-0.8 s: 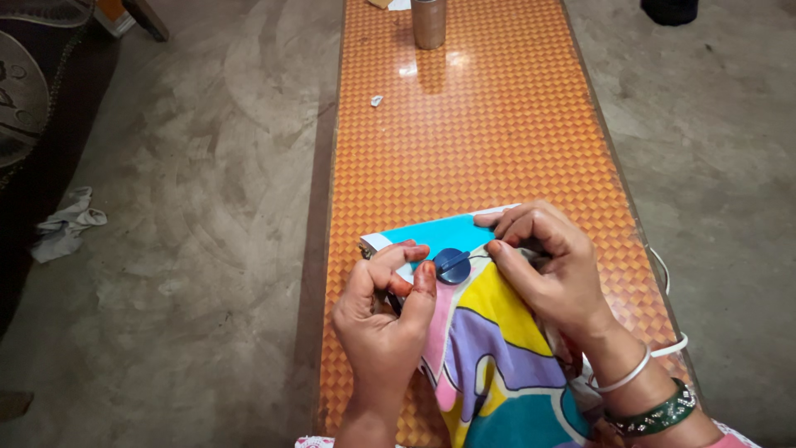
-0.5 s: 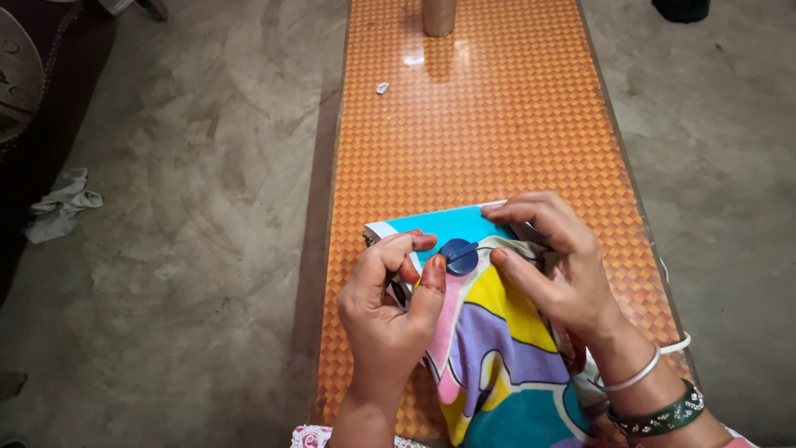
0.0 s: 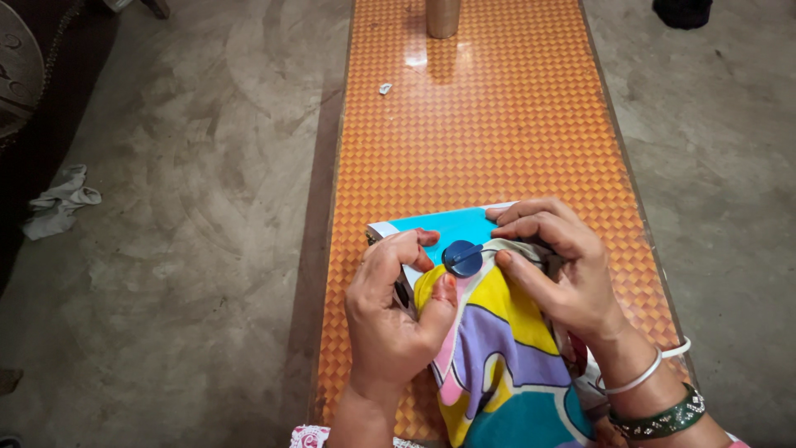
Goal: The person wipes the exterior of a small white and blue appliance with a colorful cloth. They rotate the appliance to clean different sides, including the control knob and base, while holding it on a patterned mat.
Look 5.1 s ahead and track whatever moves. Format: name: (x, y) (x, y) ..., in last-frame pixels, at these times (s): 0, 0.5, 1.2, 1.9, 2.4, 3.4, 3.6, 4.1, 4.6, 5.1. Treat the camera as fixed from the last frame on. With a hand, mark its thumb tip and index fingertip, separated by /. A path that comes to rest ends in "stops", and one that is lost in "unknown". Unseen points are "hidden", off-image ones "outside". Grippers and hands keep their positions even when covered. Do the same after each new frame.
colorful patterned cloth: (505, 348) (506, 348) (507, 350) (501, 346) (487, 348) (495, 351) (499, 352) (506, 352) (505, 353) (505, 346)
left hand: (445, 276)/(423, 262) (440, 269)/(423, 265) (444, 270)/(424, 271) (436, 262)/(420, 262) (432, 258)/(413, 257) (432, 258)/(416, 259) (433, 262)/(417, 263) (437, 265)/(418, 268) (427, 259)/(411, 265) (425, 262)/(410, 271)
right hand: (500, 257)/(501, 242) (501, 251)/(514, 251) (507, 247)/(524, 253) (500, 246)/(516, 249) (495, 240)/(510, 246) (499, 242)/(514, 245) (499, 245)/(517, 248) (503, 242)/(519, 249) (500, 257)/(515, 256) (497, 258)/(517, 259)

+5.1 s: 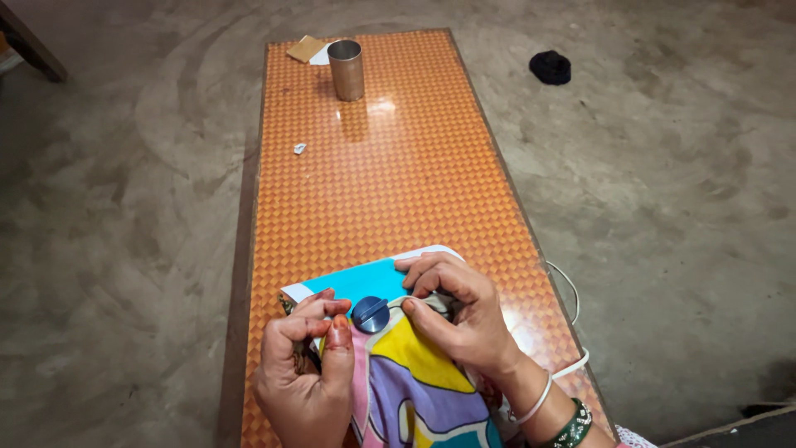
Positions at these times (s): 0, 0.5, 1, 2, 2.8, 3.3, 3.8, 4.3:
colorful patterned cloth: (420, 392) (413, 381) (416, 378) (416, 373) (414, 373) (415, 378) (414, 384) (412, 385)
left hand: (339, 319)/(324, 331) (332, 316)/(317, 322) (342, 317)/(330, 325) (354, 316)/(342, 324) (349, 315)/(338, 325) (352, 316)/(337, 323) (339, 312)/(329, 319) (341, 307)/(331, 317)
right hand: (406, 306)/(424, 305) (409, 312)/(420, 310) (414, 298)/(425, 297) (417, 290)/(434, 294) stops

